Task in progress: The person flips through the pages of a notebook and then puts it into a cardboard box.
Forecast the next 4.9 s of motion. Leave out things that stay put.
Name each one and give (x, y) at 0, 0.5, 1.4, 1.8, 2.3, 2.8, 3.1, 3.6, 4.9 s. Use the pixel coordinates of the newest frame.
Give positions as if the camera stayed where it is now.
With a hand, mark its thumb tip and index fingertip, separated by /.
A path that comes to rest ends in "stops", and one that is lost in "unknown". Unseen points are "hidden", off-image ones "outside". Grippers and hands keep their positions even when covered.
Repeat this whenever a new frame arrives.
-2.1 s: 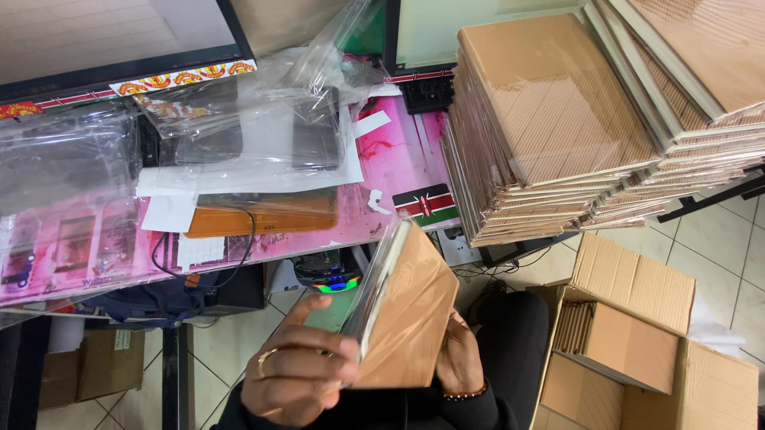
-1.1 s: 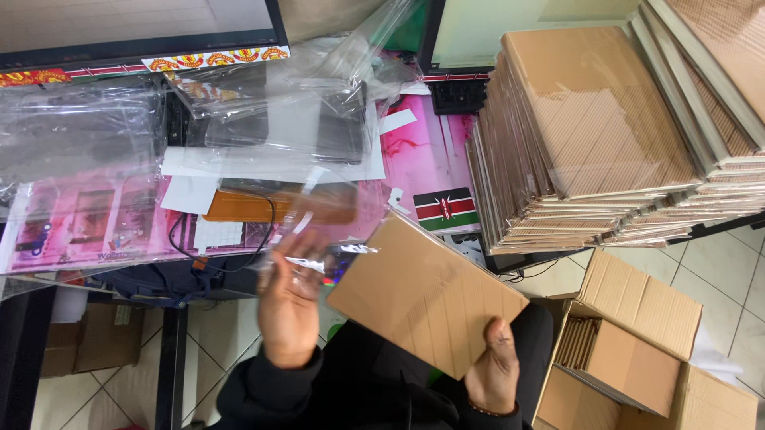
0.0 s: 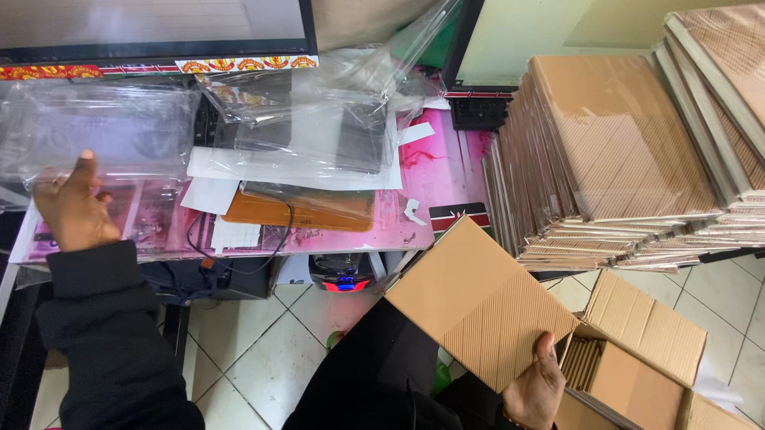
tan notebook with striped cover: (480, 303) (476, 304) (460, 305) (470, 327) (447, 265) (442, 244) (449, 244) (425, 238) (425, 240)
clear plastic sleeve: (96, 137) (185, 147) stops
left hand: (88, 151)/(64, 169) (79, 202)/(48, 217) (368, 328)/(359, 296) (445, 328)/(456, 321) (414, 266)/(410, 234) (463, 256)/(418, 197) (449, 235)/(407, 187) (428, 232)/(391, 185) (434, 237)/(407, 189)
right hand: (553, 339)/(541, 319) (548, 336)/(535, 313) (531, 342)/(523, 319) (546, 393)/(530, 340) (477, 342)/(483, 319) (426, 336)/(466, 287) (426, 332)/(471, 285) (424, 323)/(441, 313) (453, 329)/(444, 330)

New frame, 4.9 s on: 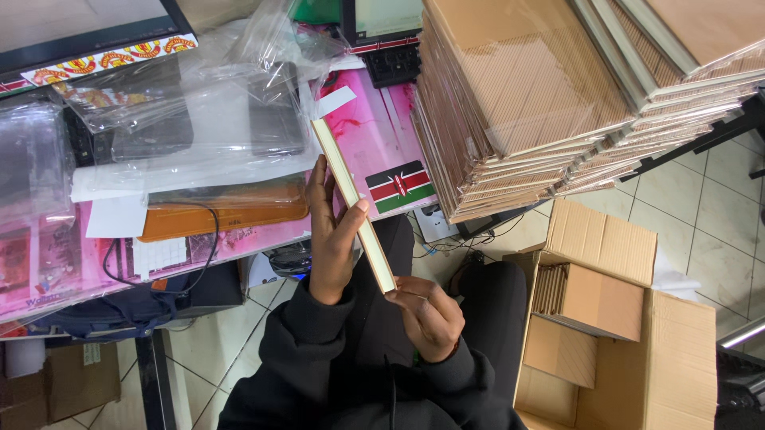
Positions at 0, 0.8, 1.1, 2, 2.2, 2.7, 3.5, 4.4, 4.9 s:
tan notebook with striped cover: (353, 209) (355, 209) (354, 209) (355, 206) (355, 207) (359, 208) (358, 222) (347, 235) (349, 235)
left hand: (360, 204)/(323, 159) (361, 202)/(324, 159) (361, 204)/(325, 161) (360, 202)/(321, 159) (360, 201)/(322, 159) (365, 204)/(320, 161) (364, 211)/(330, 162) (264, 236)/(278, 206) (262, 239)/(282, 214)
right hand: (401, 291)/(392, 295) (386, 289)/(391, 292) (377, 293)/(397, 294) (403, 286)/(395, 293) (407, 289)/(399, 296) (401, 304)/(397, 307) (353, 243)/(361, 210) (412, 244)/(398, 222) (412, 245)/(393, 234)

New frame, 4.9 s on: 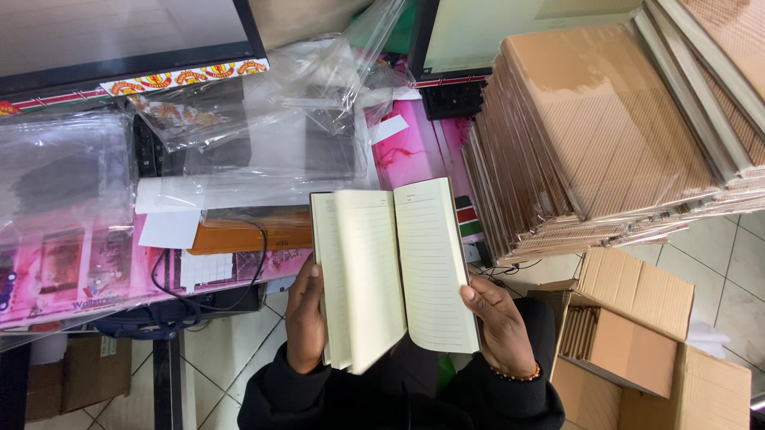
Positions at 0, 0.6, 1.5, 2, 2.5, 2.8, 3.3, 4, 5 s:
tan notebook with striped cover: (397, 270) (401, 275) (412, 267) (418, 261) (430, 274) (428, 274) (389, 276) (387, 274) (452, 291)
left hand: (313, 268)/(330, 240) (333, 272)/(350, 247) (352, 251)/(362, 232) (361, 243)/(375, 224) (397, 262)/(404, 227) (397, 259)/(412, 228) (322, 255)/(340, 237) (320, 259)/(336, 280) (431, 293)/(432, 260)
right hand: (462, 287)/(439, 272) (469, 286)/(451, 272) (502, 273)/(476, 261) (508, 270)/(482, 261) (480, 288)/(473, 310) (465, 296)/(461, 311) (437, 301)/(428, 300) (437, 290)/(419, 288) (474, 310)/(475, 277)

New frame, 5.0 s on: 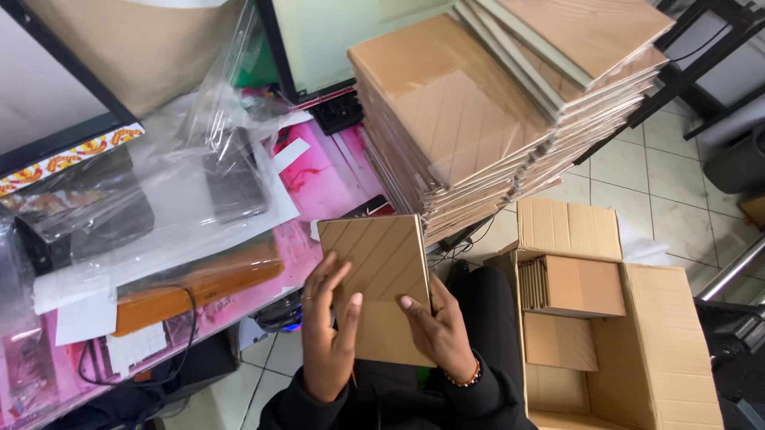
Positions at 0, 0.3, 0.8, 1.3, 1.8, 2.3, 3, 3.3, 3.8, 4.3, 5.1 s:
tan notebook with striped cover: (377, 287) (442, 301) (506, 316) (542, 316) (597, 349) (601, 369) (574, 347) (561, 344) (566, 342) stops
left hand: (355, 296)/(349, 264) (394, 321)/(392, 293) (458, 337)/(456, 322) (507, 327)/(503, 314) (541, 359)/(534, 352) (535, 325)/(533, 334) (542, 335)/(523, 329) (530, 340)/(515, 330) (537, 332)/(519, 328) (527, 332)/(513, 330) (575, 253)/(585, 246)
right hand: (402, 297)/(398, 267) (471, 326)/(471, 304) (527, 341)/(528, 316) (557, 347)/(547, 331) (607, 376)/(600, 369) (610, 394)/(605, 392) (553, 367)/(560, 378) (538, 361)/(547, 371) (568, 357)/(564, 379) (576, 346)/(573, 360) (588, 358)/(585, 360)

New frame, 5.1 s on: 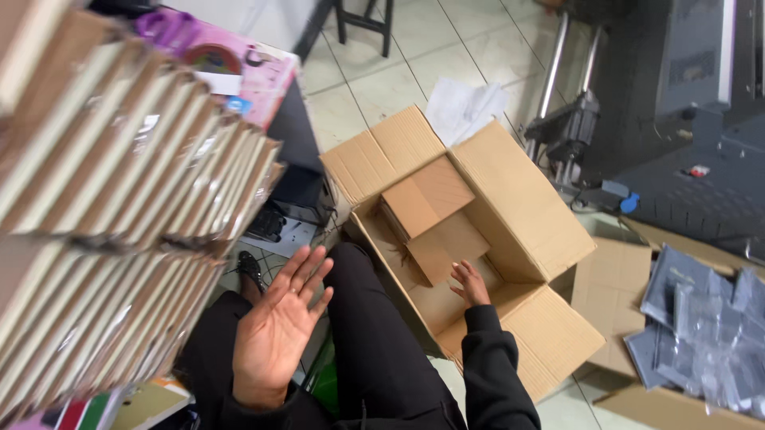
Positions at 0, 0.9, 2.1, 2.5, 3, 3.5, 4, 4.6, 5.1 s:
left hand: (284, 281)/(307, 247) outside outside outside outside outside outside outside outside
right hand: (456, 263)/(461, 259) (114, 423)/(98, 406) outside outside outside outside outside outside outside

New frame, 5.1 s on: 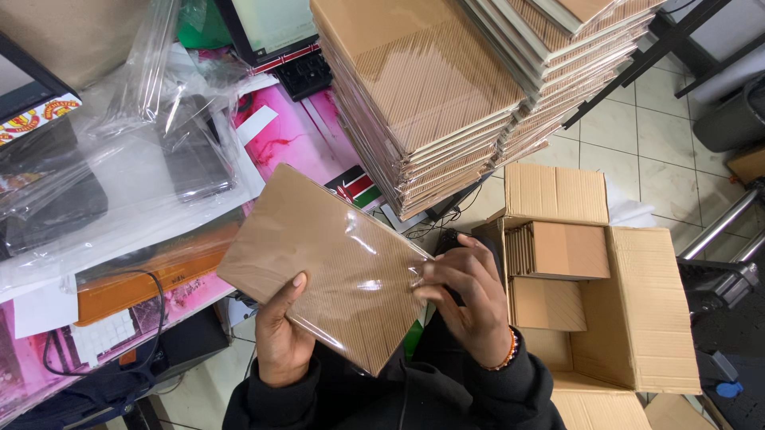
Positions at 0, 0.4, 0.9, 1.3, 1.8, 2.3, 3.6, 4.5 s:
plastic-wrapped tan notebook: (325, 269) (321, 267) (316, 265) (311, 260) (302, 281) (291, 269) (267, 263) (301, 253)
left hand: (300, 280)/(278, 248) (284, 276)/(267, 244) (280, 278)/(267, 248) (291, 286)/(248, 254) (299, 306)/(253, 283) (280, 294)/(236, 266) (248, 294)/(214, 267) (183, 313)/(205, 268)
right hand: (416, 291)/(431, 271) (438, 278)/(422, 296) (441, 286)/(443, 300) (416, 265)/(437, 258) (397, 266)/(415, 262) (416, 262)/(413, 272) (382, 273)/(380, 276) (400, 286)/(411, 283)

